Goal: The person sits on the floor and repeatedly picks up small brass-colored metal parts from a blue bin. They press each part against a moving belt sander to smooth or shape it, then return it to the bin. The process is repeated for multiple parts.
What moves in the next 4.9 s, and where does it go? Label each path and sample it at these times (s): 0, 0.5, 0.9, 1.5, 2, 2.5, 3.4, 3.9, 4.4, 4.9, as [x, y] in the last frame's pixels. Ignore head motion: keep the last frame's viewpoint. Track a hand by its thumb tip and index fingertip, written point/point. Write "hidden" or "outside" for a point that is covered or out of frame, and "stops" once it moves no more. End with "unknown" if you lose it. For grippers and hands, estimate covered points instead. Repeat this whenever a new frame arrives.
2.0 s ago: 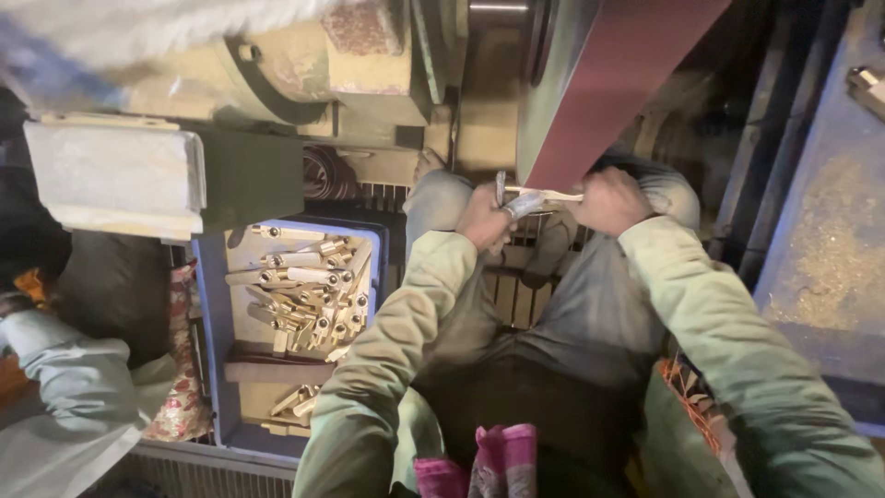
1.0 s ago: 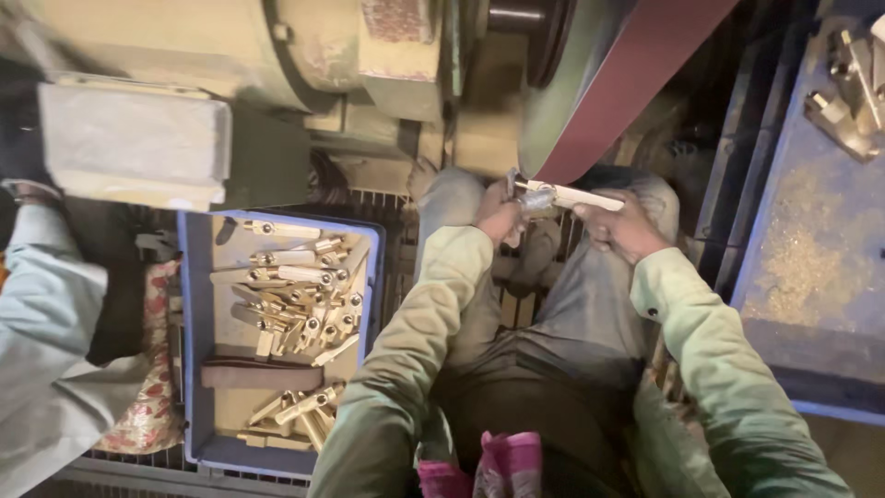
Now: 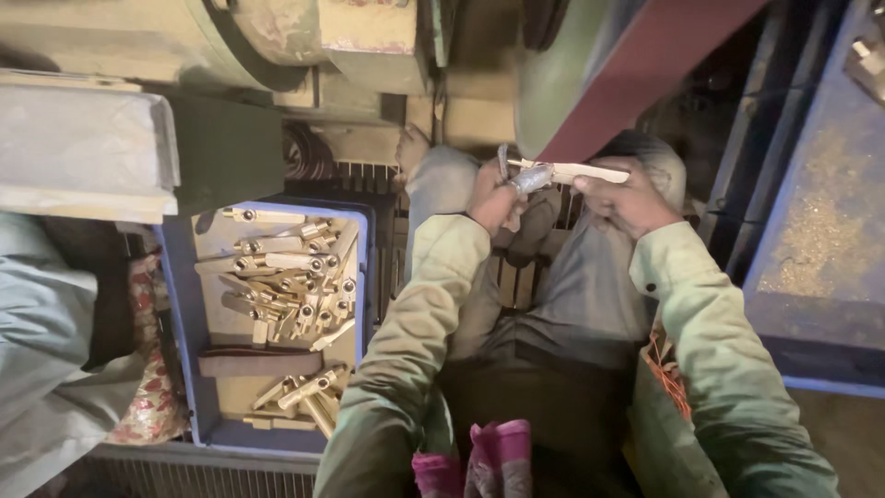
brass lever handle: [571, 172] [573, 254] [574, 182] [566, 166] [570, 168] [551, 232] [510, 166] [509, 158] [521, 240] [513, 179]
left hand: [524, 184]/[528, 174] [539, 275]/[533, 227] [520, 190]/[523, 186] [525, 182]/[522, 169] [530, 183]/[526, 173] [529, 258]/[529, 220] [482, 186]/[484, 152] [478, 182]/[486, 150] [497, 280]/[490, 239] [483, 212]/[479, 182]
right hand: [581, 184]/[577, 181] [601, 276]/[593, 251] [584, 207]/[588, 208] [570, 183]/[568, 169] [574, 183]/[570, 174] [569, 245]/[566, 229] [526, 166]/[524, 156] [526, 161]/[523, 152] [544, 241]/[555, 206] [537, 179]/[530, 174]

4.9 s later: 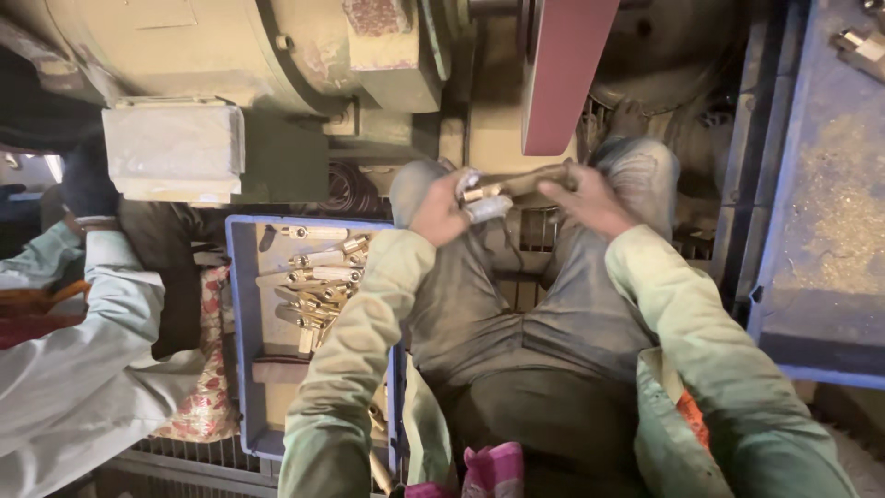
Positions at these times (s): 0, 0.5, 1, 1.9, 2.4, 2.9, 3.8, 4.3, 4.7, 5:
brass lever handle: [519, 183] [513, 164] [521, 163] [814, 111] hidden hidden hidden hidden hidden hidden
brass lever handle: hidden hidden hidden [368, 223] [373, 284] [532, 218] [550, 172] [553, 177] [550, 178] [562, 190]
left hand: [489, 212]/[485, 185] [471, 189]/[478, 157] [486, 184]/[499, 157] [347, 267]/[364, 258] [374, 275]/[382, 268] [539, 247]/[549, 219] [532, 185]/[532, 181] [532, 187]/[534, 187] [538, 193]/[531, 169] [547, 207]/[543, 211]
right hand: [542, 182]/[538, 180] [526, 166]/[522, 158] [537, 163]/[537, 158] [765, 129]/[779, 124] unknown

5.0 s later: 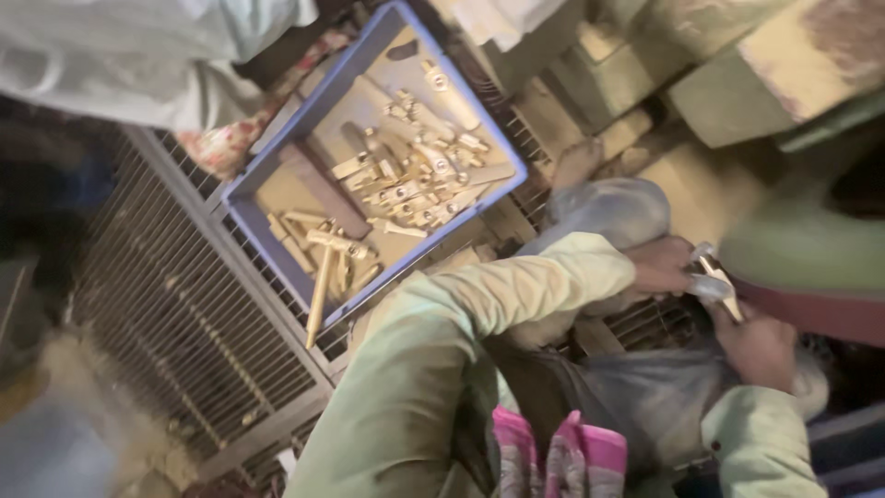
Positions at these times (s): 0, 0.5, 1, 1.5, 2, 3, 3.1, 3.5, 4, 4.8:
brass lever handle: [723, 288] [721, 275] [745, 320] [784, 309] [792, 301] [721, 384] [716, 391] [768, 318] [791, 303] [787, 294]
left hand: [701, 289]/[687, 285] [716, 286]/[696, 269] [705, 314]/[722, 286] [730, 275]/[745, 278] [733, 275]/[753, 267] [677, 359]/[727, 339] [672, 368]/[717, 340] [707, 270]/[719, 269] [729, 273]/[755, 268] [722, 264]/[744, 258]
right hand: [708, 301]/[726, 294] [719, 293]/[730, 303] [760, 337]/[792, 333] [794, 325]/[787, 327] [804, 312]/[803, 309] [714, 418]/[744, 405] [731, 418]/[744, 398] [757, 343]/[759, 344] [787, 314]/[787, 308] [785, 307]/[780, 310]

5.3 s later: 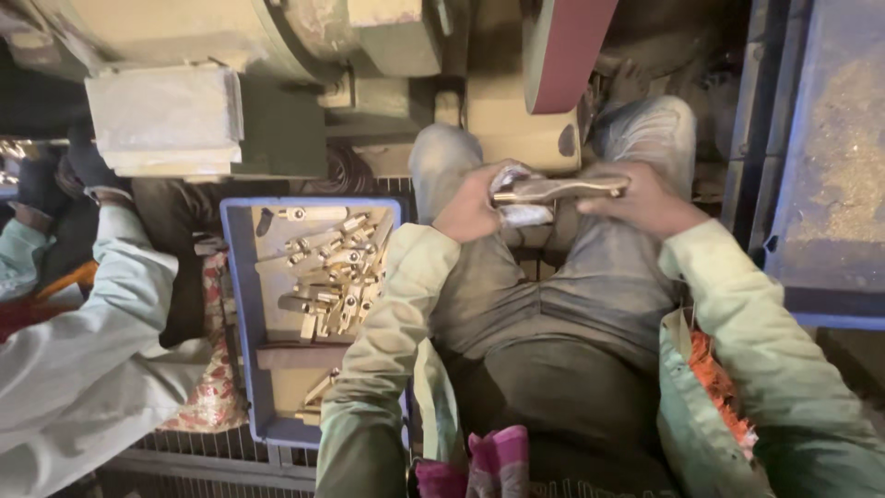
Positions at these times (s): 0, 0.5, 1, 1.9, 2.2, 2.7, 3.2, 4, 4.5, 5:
brass lever handle: [561, 188] [516, 125] [518, 120] [522, 164] [534, 205] [513, 125] [513, 122] [518, 121] [642, 119] hidden
brass lever handle: hidden hidden hidden hidden hidden hidden hidden hidden [447, 162] [411, 272]
left hand: [541, 219]/[539, 181] [478, 148]/[478, 127] [483, 143]/[488, 129] [506, 196]/[496, 161] [514, 238]/[502, 195] [485, 146]/[485, 132] [475, 147]/[485, 120] [481, 143]/[490, 119] [406, 179]/[420, 177] [393, 242]/[401, 246]
right hand: [581, 211]/[577, 190] [524, 129]/[520, 123] [530, 124]/[524, 120] [536, 167]/[546, 144] [568, 192]/[565, 177] [526, 129]/[521, 130] [531, 120]/[526, 121] [536, 121]/[531, 118] [618, 131]/[624, 123] outside

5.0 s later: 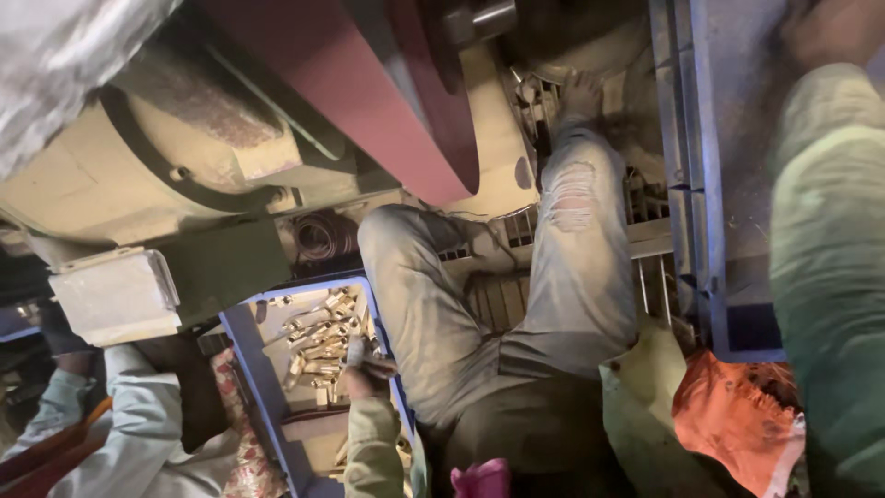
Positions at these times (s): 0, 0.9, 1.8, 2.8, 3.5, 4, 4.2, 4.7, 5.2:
brass lever handle: [378, 365] [498, 280] [476, 231] [470, 234] [461, 227] [485, 237] [492, 228] [481, 219] [482, 218]
left hand: [354, 340]/[365, 340] [476, 295]/[470, 273] [449, 247]/[459, 242] [449, 251]/[454, 249] [450, 250]/[444, 236] [450, 256]/[455, 247] [463, 246]/[468, 235] [458, 246]/[459, 232] [462, 242]/[462, 229]
right hand: outside [531, 290]/[524, 278] [477, 240]/[480, 217] [481, 230]/[480, 216] [490, 227]/[482, 211] [497, 261]/[504, 250] [493, 248]/[498, 242] [478, 232]/[482, 218] [478, 233]/[479, 221]

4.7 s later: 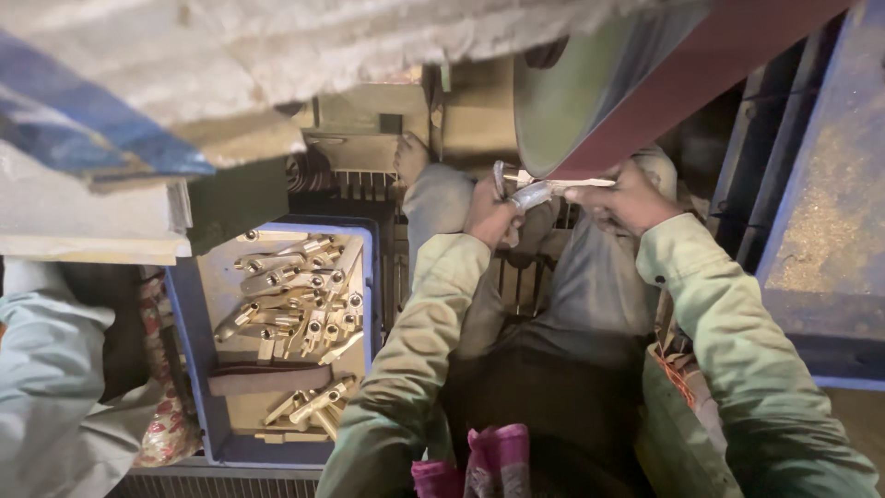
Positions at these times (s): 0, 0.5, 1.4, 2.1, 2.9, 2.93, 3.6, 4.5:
brass lever handle: [564, 183] [563, 181] [570, 188] [575, 181] [566, 187] [566, 187] [554, 177] [527, 230]
left hand: [520, 205]/[524, 192] [521, 203]/[523, 189] [519, 195]/[523, 184] [517, 197]/[519, 181] [516, 201]/[517, 186] [516, 201]/[519, 186] [515, 197]/[522, 181] [501, 262]/[498, 231]
right hand: [571, 195]/[572, 181] [571, 196]/[567, 184] [576, 208]/[584, 195] [586, 201]/[596, 182] [570, 211]/[572, 200] [569, 210]/[570, 198] [559, 191]/[558, 175] [549, 233]/[546, 215]

